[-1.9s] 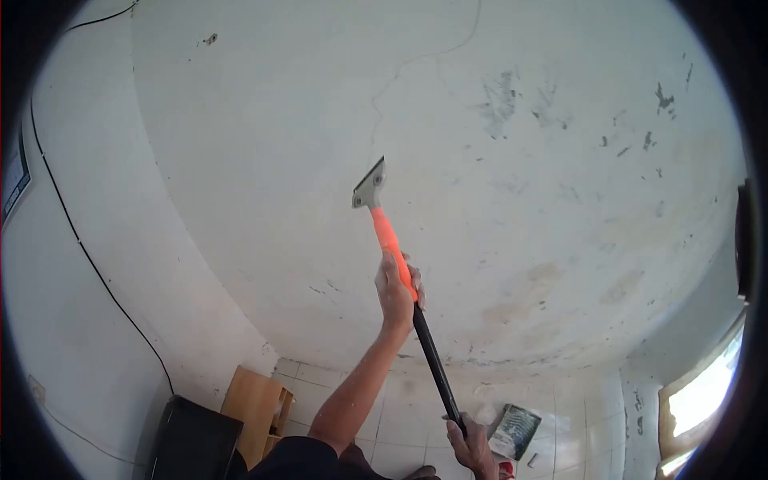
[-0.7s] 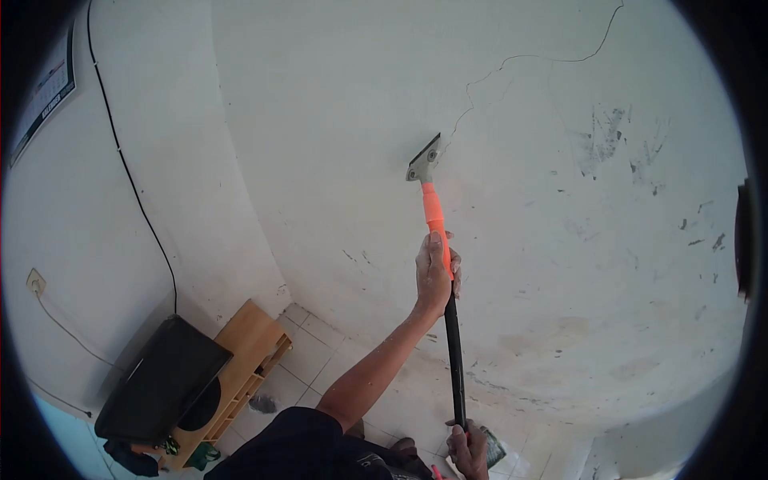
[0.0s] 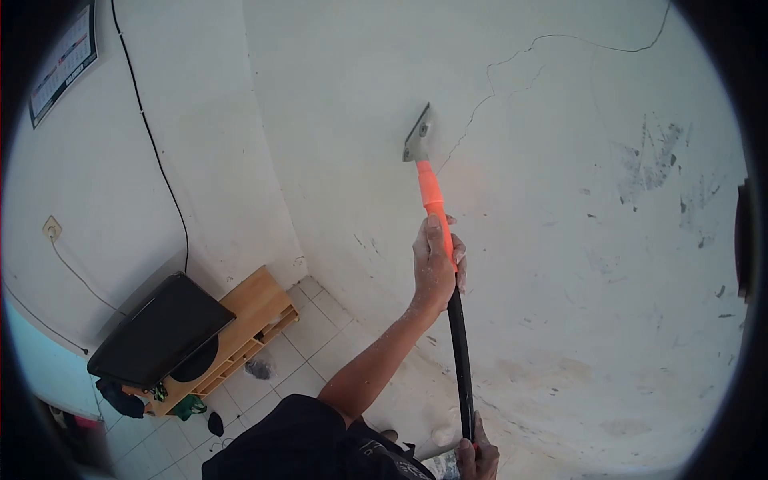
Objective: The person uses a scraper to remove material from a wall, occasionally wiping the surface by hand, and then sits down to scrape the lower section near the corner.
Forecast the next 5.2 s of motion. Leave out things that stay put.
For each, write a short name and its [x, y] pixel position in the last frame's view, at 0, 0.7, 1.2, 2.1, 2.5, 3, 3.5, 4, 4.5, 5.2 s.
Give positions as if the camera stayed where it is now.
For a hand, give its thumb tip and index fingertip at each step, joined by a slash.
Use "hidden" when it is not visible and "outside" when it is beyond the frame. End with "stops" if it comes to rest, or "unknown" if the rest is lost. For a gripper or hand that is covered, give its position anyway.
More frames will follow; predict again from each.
long-handled orange and black scraper: [455, 294] [402, 258] [448, 323] [387, 230] [443, 320] [426, 305] [373, 237] [428, 321] [411, 308] [427, 330]
left hand: [433, 215]/[454, 226] [382, 166]/[406, 182] [430, 244]/[451, 254] [355, 151]/[377, 162] [420, 253]/[438, 259] [408, 234]/[426, 246] [345, 164]/[365, 176] [411, 255]/[425, 264] [395, 239]/[411, 251] [411, 263]/[424, 274]
right hand: [465, 442]/[473, 418] [415, 414]/[433, 388] [450, 446]/[460, 427] [423, 370]/[433, 341] [459, 428]/[466, 410] [438, 419]/[449, 401] [403, 359]/[414, 338] [440, 422]/[440, 428] [420, 416]/[426, 422] [426, 433]/[429, 441]

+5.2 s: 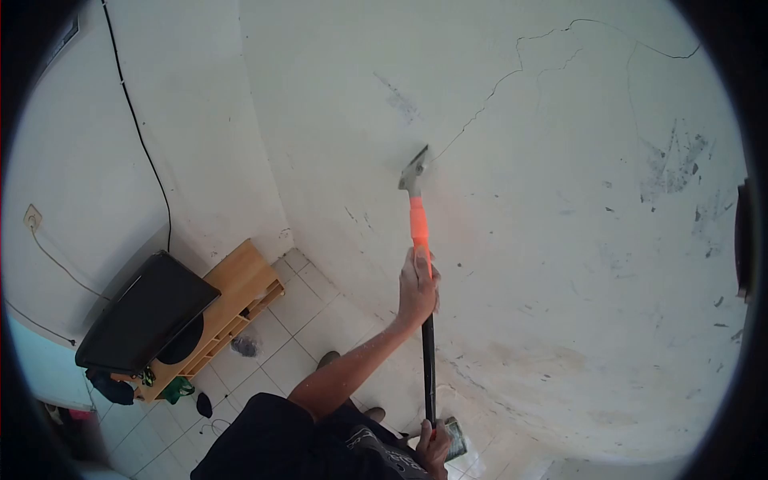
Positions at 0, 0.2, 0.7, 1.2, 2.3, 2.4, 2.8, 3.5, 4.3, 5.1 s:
long-handled orange and black scraper: [427, 314] [411, 290] [423, 302] [437, 310] [363, 193] [364, 208] [341, 181] [331, 201] [412, 302] [376, 237]
left hand: [414, 243]/[427, 254] [403, 217]/[415, 229] [426, 237]/[432, 246] [438, 238]/[447, 251] [339, 118]/[359, 133] [343, 135]/[362, 149] [324, 113]/[343, 128] [304, 128]/[331, 144] [384, 231]/[407, 248] [350, 168]/[370, 187]
right hand: [423, 419]/[426, 427] [413, 409]/[417, 417] [412, 413]/[412, 420] [427, 414]/[431, 420] [389, 338]/[400, 350] [386, 352]/[394, 364] [374, 342]/[375, 318] [369, 358]/[376, 333] [430, 426]/[439, 411] [409, 371]/[422, 349]

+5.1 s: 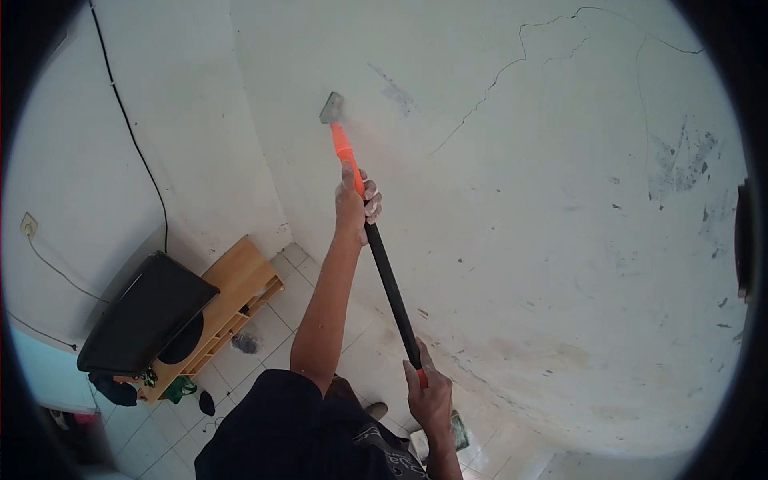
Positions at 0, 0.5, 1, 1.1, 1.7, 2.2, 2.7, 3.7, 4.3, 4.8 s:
long-handled orange and black scraper: [373, 235] [421, 303] [461, 285] [463, 290] [449, 261] [411, 224] [379, 188] [411, 228] [431, 196] [416, 178]
left hand: [344, 163]/[366, 183] [410, 234]/[418, 240] [466, 210]/[474, 202] [467, 221]/[475, 211] [436, 176]/[454, 192] [393, 135]/[414, 150] [354, 103]/[377, 122] [393, 134]/[416, 151] [416, 98]/[420, 88] [398, 81]/[405, 78]
right hand: [409, 372]/[422, 349] [435, 409]/[445, 398] [449, 415]/[435, 410] [453, 414]/[445, 405] [452, 409]/[456, 388] [433, 381]/[441, 359] [408, 356]/[416, 338] [413, 389]/[417, 371] [438, 366]/[444, 348] [429, 358]/[436, 338]

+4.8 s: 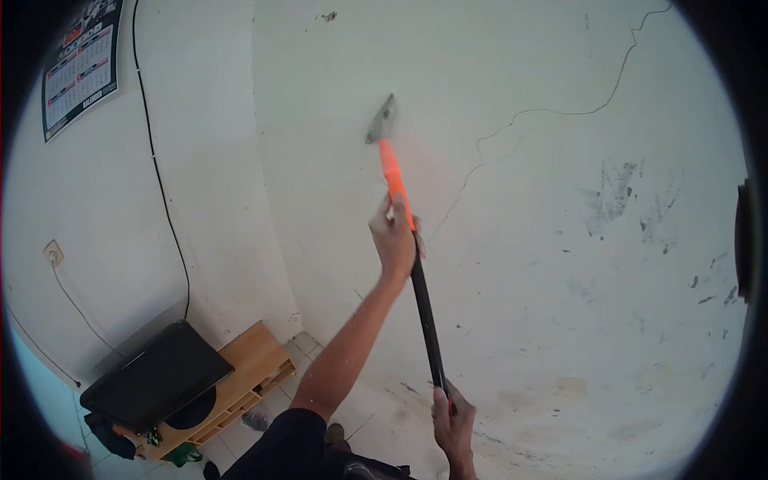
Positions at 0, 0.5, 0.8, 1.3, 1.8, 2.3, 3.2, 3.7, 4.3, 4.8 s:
long-handled orange and black scraper: [416, 259] [467, 291] [448, 266] [422, 235] [406, 225] [406, 230] [341, 182] [334, 188] [354, 223] [354, 229]
left hand: [401, 194]/[404, 189] [460, 223]/[458, 210] [435, 194]/[439, 189] [404, 159]/[413, 161] [386, 148]/[397, 150] [387, 155]/[399, 161] [328, 116]/[340, 133] [320, 119]/[335, 133] [340, 158]/[352, 174] [339, 162]/[351, 168]
right hand: [439, 392]/[443, 380] [474, 428]/[471, 415] [462, 412]/[466, 396] [446, 388]/[454, 373] [440, 403]/[437, 373] [439, 400]/[446, 367] [373, 338]/[381, 309] [360, 340]/[371, 313] [385, 370]/[391, 344] [385, 383]/[391, 357]

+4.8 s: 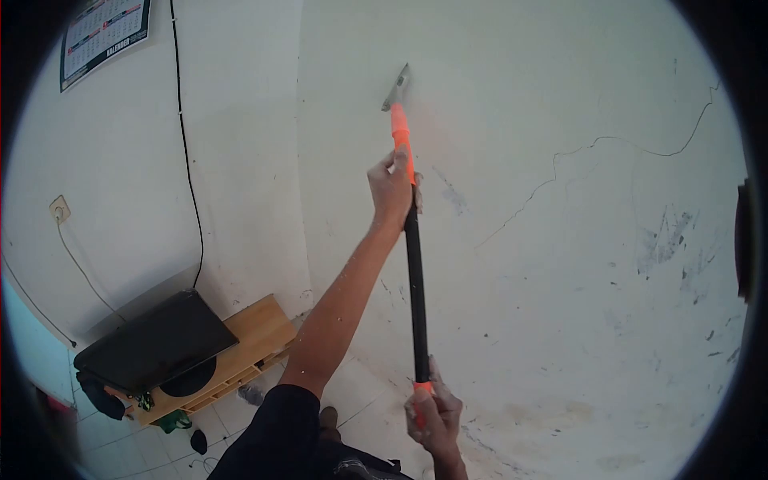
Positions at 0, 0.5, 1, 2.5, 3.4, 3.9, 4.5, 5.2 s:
long-handled orange and black scraper: [412, 226] [385, 185] [459, 285] [467, 312] [521, 325] [526, 301] [597, 346] [591, 338]
left hand: [403, 147]/[412, 155] [373, 112]/[383, 130] [451, 213]/[451, 210] [461, 243]/[463, 247] [532, 255]/[530, 258] [534, 228]/[532, 242] [605, 277]/[591, 256] [592, 259]/[582, 240]
right hand: [420, 396]/[427, 366] [403, 340]/[410, 312] [470, 429]/[471, 405] [476, 440]/[469, 448] [507, 461]/[498, 468] [521, 446]/[515, 423] [581, 475]/[571, 459] [579, 474]/[572, 454]

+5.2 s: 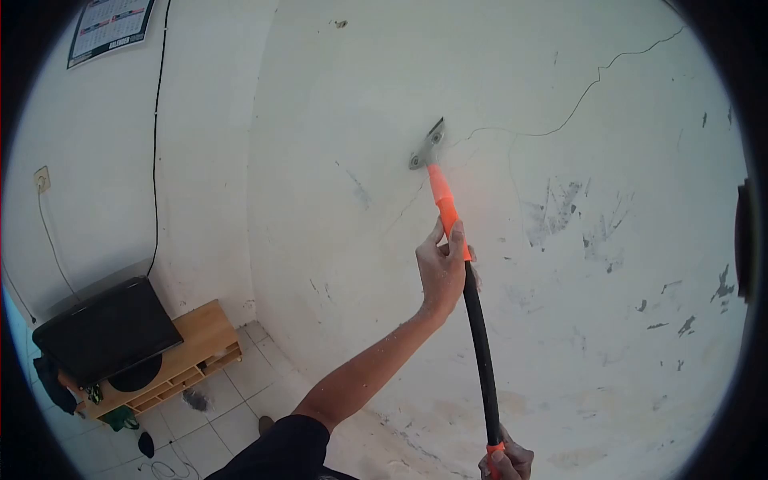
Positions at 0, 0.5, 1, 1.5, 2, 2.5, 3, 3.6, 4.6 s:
long-handled orange and black scraper: [472, 294] [440, 260] [370, 168] [387, 214] [373, 191] [353, 187] [337, 195] [314, 159] [350, 215]
left hand: [458, 219]/[458, 212] [437, 180]/[443, 181] [381, 92]/[389, 98] [398, 141]/[403, 143] [377, 120]/[386, 125] [360, 114]/[371, 124] [345, 127]/[355, 140] [324, 100]/[334, 107] [358, 147]/[369, 156]
right hand: [498, 445]/[488, 426] [449, 435]/[435, 420] [354, 351]/[367, 326] [373, 403]/[359, 407] [359, 372]/[372, 347] [333, 356]/[348, 333] [322, 350]/[336, 333] [298, 297]/[312, 282] [334, 369]/[326, 366]

